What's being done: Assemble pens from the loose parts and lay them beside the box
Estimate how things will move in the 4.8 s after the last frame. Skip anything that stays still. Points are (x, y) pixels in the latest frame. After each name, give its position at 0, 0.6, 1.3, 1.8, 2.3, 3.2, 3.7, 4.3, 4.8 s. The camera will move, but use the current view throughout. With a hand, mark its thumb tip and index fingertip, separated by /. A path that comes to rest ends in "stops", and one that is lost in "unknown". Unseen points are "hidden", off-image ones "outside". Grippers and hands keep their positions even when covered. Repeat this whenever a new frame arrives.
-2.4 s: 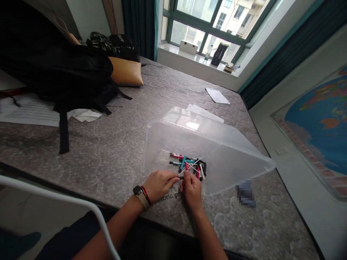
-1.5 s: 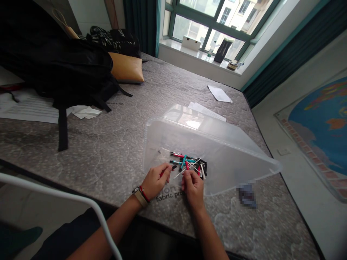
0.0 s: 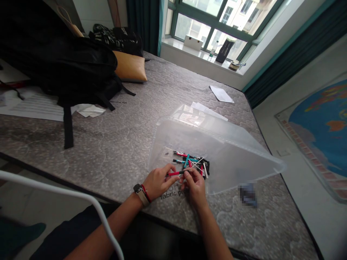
red pen barrel: (174, 174) (174, 177) (175, 178) (174, 177) (173, 176) (172, 177) (164, 173) (172, 178) (165, 173)
black pen grip tip: (182, 172) (182, 175) (183, 174) (183, 174) (184, 173) (197, 168) (184, 182) hidden hidden
white pen refill: hidden hidden hidden hidden hidden (184, 172) (173, 165) (182, 173) (178, 162)
left hand: (178, 176)/(175, 174) (180, 181)/(179, 174) (180, 175)/(180, 184) (181, 176)/(180, 181) (182, 177)/(181, 179) (179, 177)/(179, 179) (174, 167)/(173, 170) (181, 178)/(180, 180) (175, 167)/(175, 170)
right hand: (186, 173)/(185, 172) (184, 176)/(182, 172) (186, 175)/(185, 168) (185, 176)/(186, 168) (186, 175)/(188, 168) (203, 169)/(203, 164) (185, 175)/(186, 174) (187, 173)/(186, 173) (184, 179)/(187, 185)

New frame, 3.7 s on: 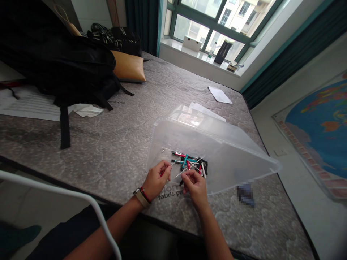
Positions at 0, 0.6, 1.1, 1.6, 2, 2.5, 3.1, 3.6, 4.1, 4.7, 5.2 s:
red pen barrel: (162, 173) (170, 179) (163, 173) (170, 179) (169, 173) (168, 166) (178, 171) (187, 168) (182, 157) stops
white pen refill: (171, 165) (180, 174) (176, 163) (186, 174) (186, 192) hidden hidden hidden hidden hidden hidden
left hand: (172, 168)/(171, 171) (179, 178)/(178, 181) (173, 167)/(173, 170) (180, 178)/(181, 180) (168, 164)/(172, 165) (170, 163)/(167, 163) (174, 168)/(176, 171) (171, 167)/(173, 171) (175, 169)/(177, 166) (177, 169)/(179, 159) (176, 174)/(181, 175)
right hand: (184, 176)/(184, 175) (185, 174)/(184, 173) (182, 180)/(185, 186) (182, 175)/(180, 174) (192, 172)/(190, 184) (203, 171)/(213, 162) (188, 173)/(186, 176) (196, 173)/(195, 170) (185, 174)/(184, 171) (178, 181)/(176, 177) (176, 184)/(173, 181)

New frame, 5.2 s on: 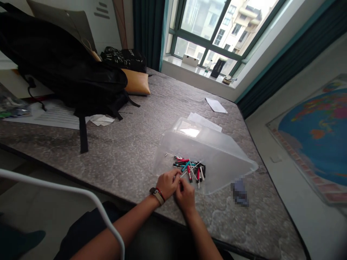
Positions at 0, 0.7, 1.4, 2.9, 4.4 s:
left hand: (178, 175)/(181, 176) (178, 211)/(184, 197) (171, 215)/(186, 194) (175, 197)/(179, 181) (181, 189)/(182, 182)
right hand: (178, 184)/(175, 181) (178, 205)/(176, 197) (177, 207)/(173, 204) (180, 203)/(179, 187) (189, 194)/(186, 192)

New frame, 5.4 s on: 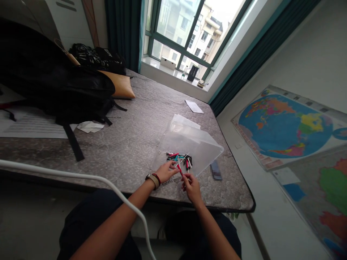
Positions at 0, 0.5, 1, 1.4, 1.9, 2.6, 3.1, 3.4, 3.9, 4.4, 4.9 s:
second red pen barrel: (181, 172) (173, 160) (170, 160) (171, 162) (168, 156) (167, 155) (167, 155) (167, 155) (167, 156) (165, 153) (164, 153)
left hand: (179, 170)/(176, 164) (177, 163)/(177, 163) (171, 163)/(173, 162) (170, 164)/(173, 163) (167, 160)/(172, 158) (166, 159)/(171, 157) (165, 159)/(170, 156) (166, 160)/(170, 157) (168, 159)/(171, 156) (166, 157)/(169, 154) (166, 157)/(169, 154)
right hand: (184, 176)/(183, 176) (187, 174)/(186, 173) (180, 166)/(181, 166) (182, 159)/(183, 160) (179, 165)/(178, 165) (175, 162)/(171, 160) (175, 160)/(174, 160) (174, 160)/(173, 160) (172, 158)/(173, 158) stops

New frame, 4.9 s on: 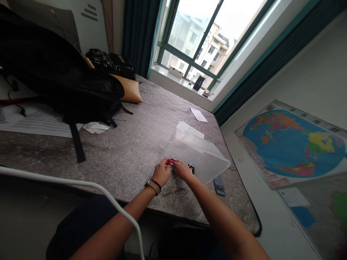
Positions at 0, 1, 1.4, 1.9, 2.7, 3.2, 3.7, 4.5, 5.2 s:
second red pen barrel: (168, 162) (172, 169) (172, 168) (172, 168) (173, 170) (172, 170) (172, 170) (171, 170) (174, 173)
left hand: (170, 166)/(173, 163) (173, 171)/(176, 169) (172, 171)/(176, 168) (172, 170)/(174, 168) (174, 172)/(176, 171) (173, 172)/(176, 169) (172, 172)/(175, 169) (171, 173)/(174, 171) (174, 177)/(176, 175)
right hand: (176, 167)/(175, 166) (178, 166)/(177, 167) (181, 164)/(179, 159) (180, 170)/(179, 171) (178, 170)/(175, 171) (183, 176)/(180, 174) (178, 174)/(176, 173) (188, 165)/(186, 161) (194, 165)/(192, 166)

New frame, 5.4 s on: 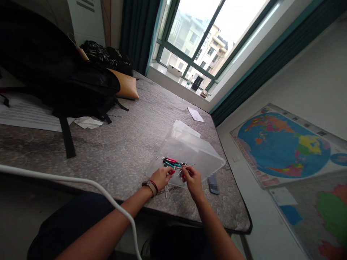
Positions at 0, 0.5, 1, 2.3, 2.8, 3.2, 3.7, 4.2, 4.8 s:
second red pen barrel: (171, 172) (172, 170) (169, 165) (168, 165) (168, 166) (168, 169) stops
thin red-ink refill: (179, 169) (179, 169) (174, 159) (173, 158) (174, 161) (174, 163) stops
left hand: (172, 175)/(174, 174) (173, 173)/(177, 171) (168, 169)/(172, 166) (168, 168)/(171, 164) (168, 169)/(171, 166) (168, 172)/(171, 169) stops
right hand: (184, 168)/(182, 169) (180, 174)/(182, 168) (166, 192)/(167, 193) (180, 165)/(178, 162) (179, 155)/(176, 156) (180, 157)/(178, 158) (180, 159)/(177, 159) (179, 160)/(176, 160) (178, 164)/(176, 164)

